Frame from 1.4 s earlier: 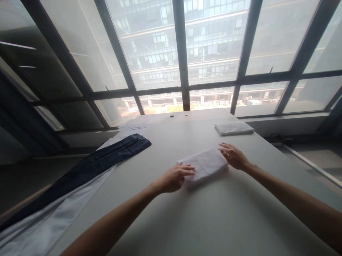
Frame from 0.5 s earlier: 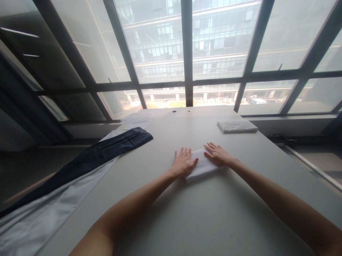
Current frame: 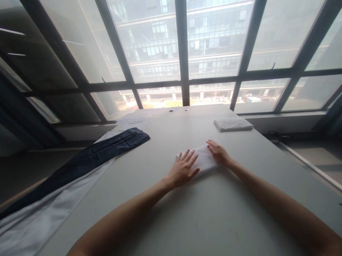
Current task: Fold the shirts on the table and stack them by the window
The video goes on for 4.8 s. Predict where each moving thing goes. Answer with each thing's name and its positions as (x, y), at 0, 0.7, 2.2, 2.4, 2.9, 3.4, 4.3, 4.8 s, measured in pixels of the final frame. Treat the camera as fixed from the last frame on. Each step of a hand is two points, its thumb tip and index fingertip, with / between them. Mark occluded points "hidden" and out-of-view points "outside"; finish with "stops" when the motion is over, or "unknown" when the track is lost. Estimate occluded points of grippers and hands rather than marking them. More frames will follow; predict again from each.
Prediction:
folded white shirt: (202, 160) (199, 156) (205, 155) (210, 152) (238, 118) (235, 118) (234, 121) (234, 121)
left hand: (198, 168)/(197, 155) (192, 171)/(202, 166) (191, 160)/(189, 154) (194, 157)/(186, 146) (223, 122)/(223, 118) (225, 124)/(226, 120) (216, 129)/(217, 125) (186, 146)/(188, 144)
right hand: (208, 146)/(205, 142) (218, 146)/(214, 144) (222, 149)/(221, 149) (230, 147)/(228, 146) (255, 114)/(258, 114) (250, 115)/(249, 115) (256, 128)/(255, 124) (213, 136)/(211, 133)

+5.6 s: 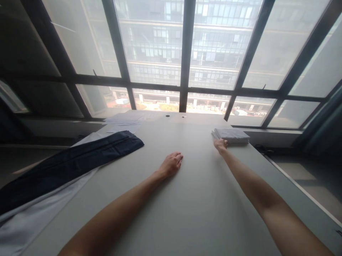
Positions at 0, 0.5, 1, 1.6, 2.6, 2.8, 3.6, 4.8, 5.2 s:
right hand: (215, 139)/(216, 139) (211, 145)/(214, 140) (211, 142)/(215, 141) (220, 137)/(220, 132) (217, 137)/(219, 136) (217, 138)/(219, 136) (207, 150)/(208, 145) (205, 156)/(204, 152) (205, 156)/(203, 152)

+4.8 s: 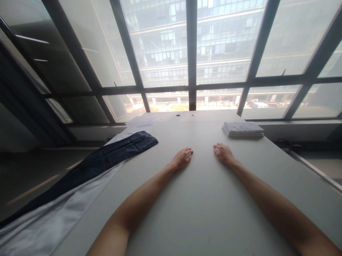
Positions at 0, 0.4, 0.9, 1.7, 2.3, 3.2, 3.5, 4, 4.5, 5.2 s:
navy button-up shirt: (102, 160) (102, 160) (102, 160) (100, 160) (100, 159) (105, 162) (109, 161) (104, 164) (107, 166) (108, 171)
left hand: (191, 156)/(194, 152) (191, 156)/(194, 153) (191, 156)/(194, 152) (155, 144)/(152, 142) (152, 145)/(150, 143) (165, 140)/(167, 142) (167, 142)/(170, 146) (146, 147)/(148, 145) (95, 162)/(95, 162) (92, 162)/(89, 166)
right hand: (215, 150)/(214, 147) (215, 150)/(214, 147) (215, 150)/(214, 147) (216, 150)/(214, 147) (216, 151)/(214, 147) (216, 151)/(214, 148) (204, 150)/(201, 145) (164, 149)/(160, 152) (161, 155)/(156, 157) (171, 157)/(162, 159)

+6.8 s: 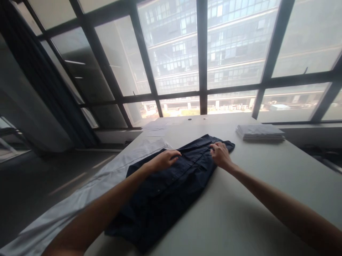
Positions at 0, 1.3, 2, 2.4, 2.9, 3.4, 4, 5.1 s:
navy button-up shirt: (174, 181) (196, 177) (204, 174) (205, 170) (207, 168) (210, 167) (204, 178) (205, 179)
left hand: (179, 159)/(183, 157) (154, 159)/(156, 155) (151, 147)/(151, 145) (192, 150)/(193, 148) (188, 149)/(187, 147) (192, 151)/(190, 147) (188, 160)/(188, 155) (189, 157)/(189, 152)
right hand: (212, 150)/(210, 147) (206, 168)/(209, 159) (214, 161)/(213, 152) (213, 158)/(211, 151) (241, 147)/(238, 144) (236, 148)/(231, 145) (219, 154)/(219, 150) (226, 162)/(220, 162)

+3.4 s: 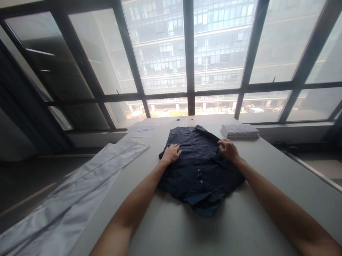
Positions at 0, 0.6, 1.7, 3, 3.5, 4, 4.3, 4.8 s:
navy button-up shirt: (198, 165) (193, 176) (193, 176) stops
left hand: (181, 151)/(179, 146) (177, 159)/(177, 155) (178, 156)/(178, 152) (178, 157)/(177, 152) (178, 157)/(177, 152) (178, 156)/(177, 152) (178, 157)/(177, 152) (172, 159)/(170, 155)
right hand: (220, 146)/(216, 143) (206, 152)/(206, 148) (212, 159)/(207, 159) (261, 138)/(254, 148) (243, 168)/(239, 161) (232, 155)/(227, 151) (207, 168)/(206, 159) (208, 170)/(207, 159)

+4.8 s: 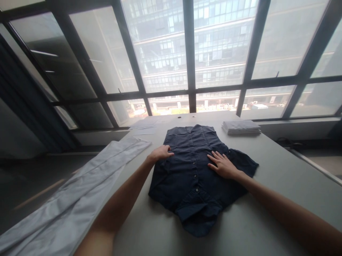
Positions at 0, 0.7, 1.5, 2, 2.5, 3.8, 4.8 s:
navy button-up shirt: (195, 173) (195, 172) (197, 178) (197, 185) (196, 176) stops
right hand: (208, 165)/(208, 155) (208, 164)/(207, 156) (213, 171)/(211, 161) (198, 138)/(195, 135) (195, 138)/(195, 135) (199, 134)/(198, 132) (207, 123)/(200, 127)

